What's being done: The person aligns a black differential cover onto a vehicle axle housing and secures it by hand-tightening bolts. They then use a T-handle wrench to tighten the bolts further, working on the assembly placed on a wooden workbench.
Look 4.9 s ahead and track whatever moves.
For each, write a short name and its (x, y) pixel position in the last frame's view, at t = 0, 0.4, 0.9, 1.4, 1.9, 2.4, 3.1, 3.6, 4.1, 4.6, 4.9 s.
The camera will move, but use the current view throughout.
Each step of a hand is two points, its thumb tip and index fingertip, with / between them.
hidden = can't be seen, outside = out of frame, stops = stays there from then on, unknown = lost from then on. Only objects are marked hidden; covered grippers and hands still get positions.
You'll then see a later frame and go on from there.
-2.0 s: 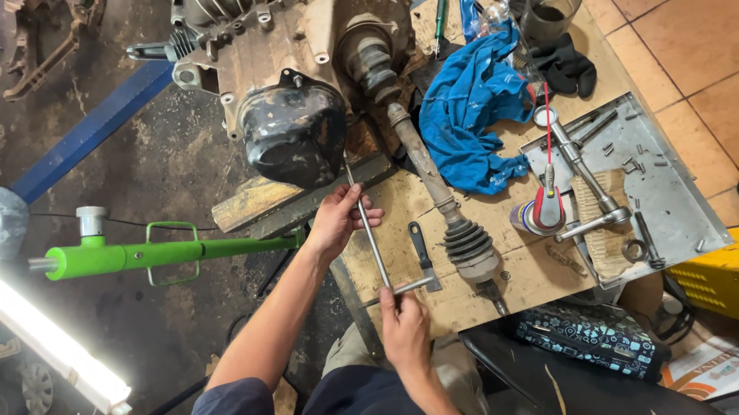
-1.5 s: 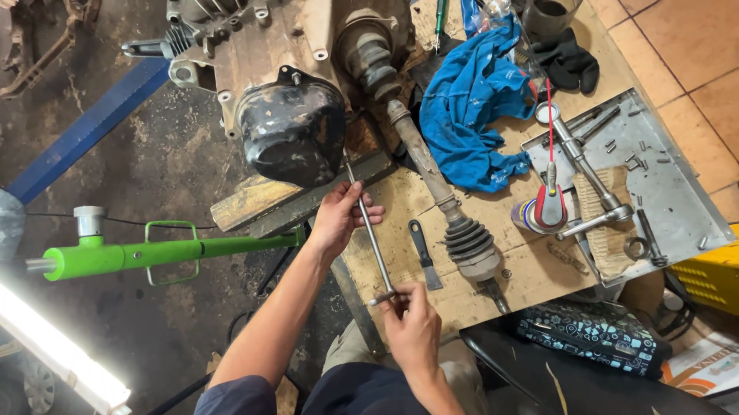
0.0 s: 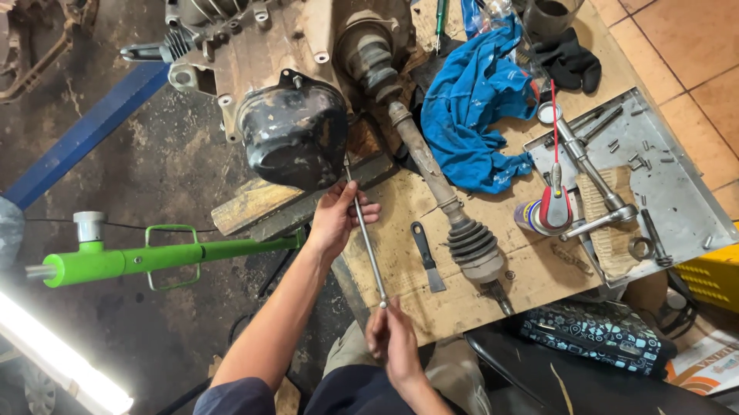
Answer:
steel T-handle socket wrench: (368, 247) (367, 244) (372, 242) (370, 243) (366, 242) (387, 245) (332, 192) (327, 178) (331, 176) (341, 179) (333, 184)
left hand: (353, 184)/(356, 191) (351, 180)/(358, 187) (354, 179)/(358, 187) (352, 180)/(358, 184) (351, 179)/(357, 185) (355, 193)/(383, 187) (294, 131)/(331, 117) (297, 123)/(332, 107) (295, 122)/(330, 108) (318, 144)/(336, 147) (312, 139)/(330, 143)
right hand: (396, 300)/(378, 331) (391, 289)/(370, 302) (371, 300)/(400, 292) (397, 291)/(364, 315) (365, 288)/(375, 274) (416, 319)/(421, 294) (352, 262)/(359, 225) (343, 247)/(347, 217) (355, 230)/(351, 211) (378, 279)/(396, 232) (386, 258)/(353, 312)

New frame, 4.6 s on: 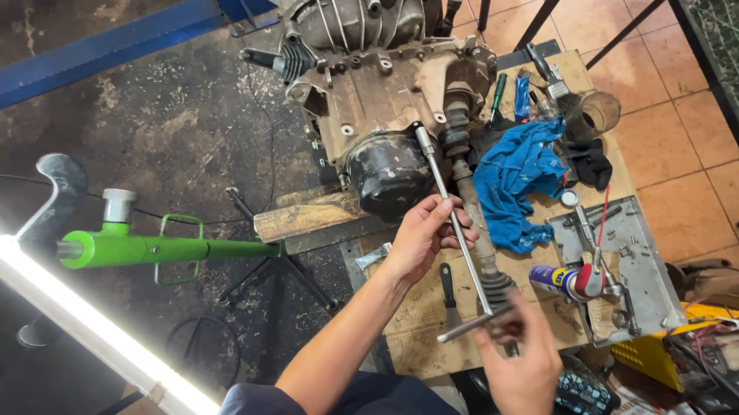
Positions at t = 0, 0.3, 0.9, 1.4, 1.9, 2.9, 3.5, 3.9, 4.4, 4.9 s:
steel T-handle socket wrench: (461, 235) (457, 239) (460, 238) (462, 234) (462, 236) (462, 235) (464, 234) (463, 232) (468, 235) (432, 274)
left hand: (450, 202)/(458, 207) (450, 198)/(458, 203) (454, 197)/(460, 203) (452, 201)/(464, 200) (453, 199)/(466, 199) (452, 195)/(460, 198) (453, 192)/(463, 196) (451, 190)/(459, 195) (454, 192)/(463, 196) (424, 258)/(450, 256)
right hand: (480, 328)/(509, 292) (495, 312)/(461, 355) (479, 326)/(505, 305) (519, 316)/(471, 348) (506, 306)/(477, 311) (494, 315)/(482, 308) (481, 311)/(495, 313) (490, 324)/(506, 330) (510, 296)/(491, 326) (470, 353)/(462, 342)

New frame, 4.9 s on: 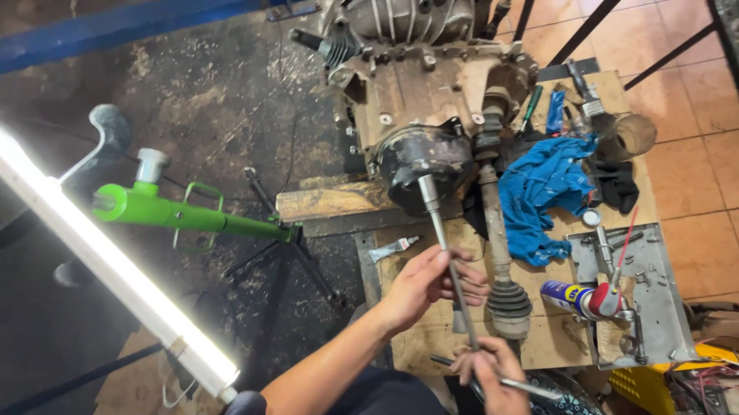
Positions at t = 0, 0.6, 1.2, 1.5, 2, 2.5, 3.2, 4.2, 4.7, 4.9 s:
steel T-handle socket wrench: (450, 273) (387, 268) (387, 261) (383, 262) (386, 264) (387, 263) (376, 263) (388, 261) (389, 260) (382, 259)
left hand: (447, 255)/(471, 257) (376, 225)/(403, 229) (375, 216)/(401, 213) (379, 237)/(400, 241) (380, 237)/(398, 246) (384, 241)/(391, 247) (374, 236)/(389, 240) (381, 231)/(393, 236) (388, 230)/(395, 236) (381, 229)/(392, 235)
right hand: (478, 356)/(470, 344) (389, 324)/(396, 302) (395, 304)/(388, 291) (412, 305)/(374, 311) (416, 326)/(383, 333) (406, 331)/(373, 335) (398, 329)/(357, 329) (421, 314)/(385, 327) (382, 347)/(420, 312) (377, 334)/(392, 341)

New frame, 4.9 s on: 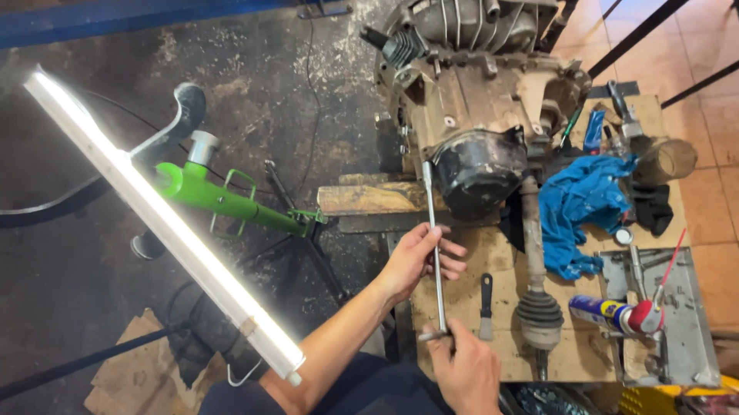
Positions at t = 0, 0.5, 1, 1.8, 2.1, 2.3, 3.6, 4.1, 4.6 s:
right hand: (427, 332)/(439, 340) (451, 328)/(426, 373) (430, 314)/(449, 286) (426, 314)/(450, 284) (463, 310)/(447, 292) (462, 301)/(427, 281) (440, 348)/(475, 310) (457, 298)/(433, 275) (446, 293)/(423, 279)

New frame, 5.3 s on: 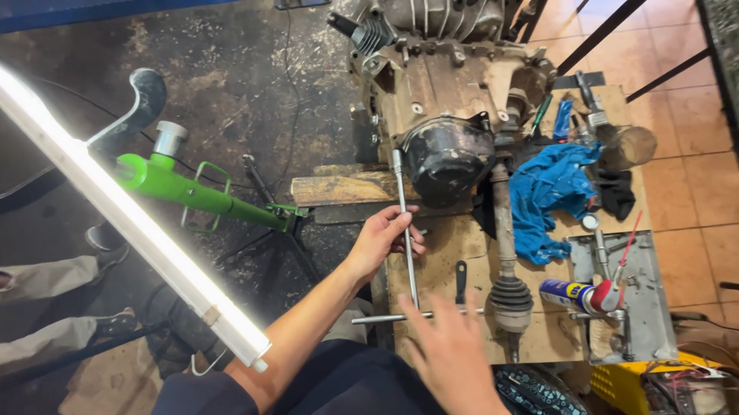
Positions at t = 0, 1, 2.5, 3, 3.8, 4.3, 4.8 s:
steel T-handle socket wrench: (408, 242) (410, 242) (518, 246) (519, 225) (515, 228) (515, 227) (511, 215)
left hand: (409, 215)/(418, 210) (408, 210)/(421, 207) (512, 224)/(526, 210) (509, 195)/(528, 187) (516, 208)/(520, 215) (517, 207)/(522, 212) (520, 243)/(501, 197)
right hand: (405, 341)/(402, 297) (394, 288)/(400, 283) (523, 301)/(529, 268) (526, 274)/(525, 234) (553, 311)/(624, 307) (526, 288)/(521, 275) (519, 260)/(502, 247)

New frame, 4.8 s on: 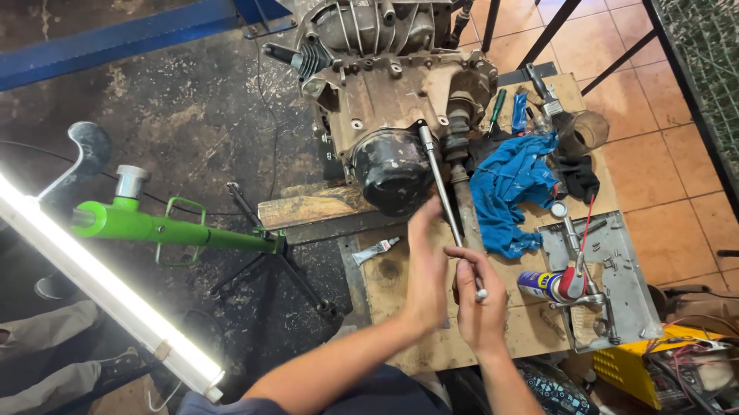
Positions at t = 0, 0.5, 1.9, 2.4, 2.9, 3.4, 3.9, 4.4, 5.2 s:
steel T-handle socket wrench: (451, 219) (459, 209) (447, 208) (430, 314) (367, 260) (355, 255) (358, 261) (363, 272) (447, 274)
left hand: (447, 248)/(432, 204) (505, 274)/(532, 278) (526, 292)/(519, 270) (399, 263)/(387, 253) (352, 222)/(354, 213) (346, 211)/(356, 210) (354, 212)/(358, 206) (358, 225)/(364, 231) (443, 236)/(448, 241)
right hand: (462, 262)/(448, 251) (442, 269)/(436, 253) (448, 272)/(456, 238) (444, 362)/(455, 307) (371, 314)/(370, 269) (345, 304)/(362, 263) (349, 303)/(363, 269) (363, 322)/(375, 284) (454, 308)/(449, 286)

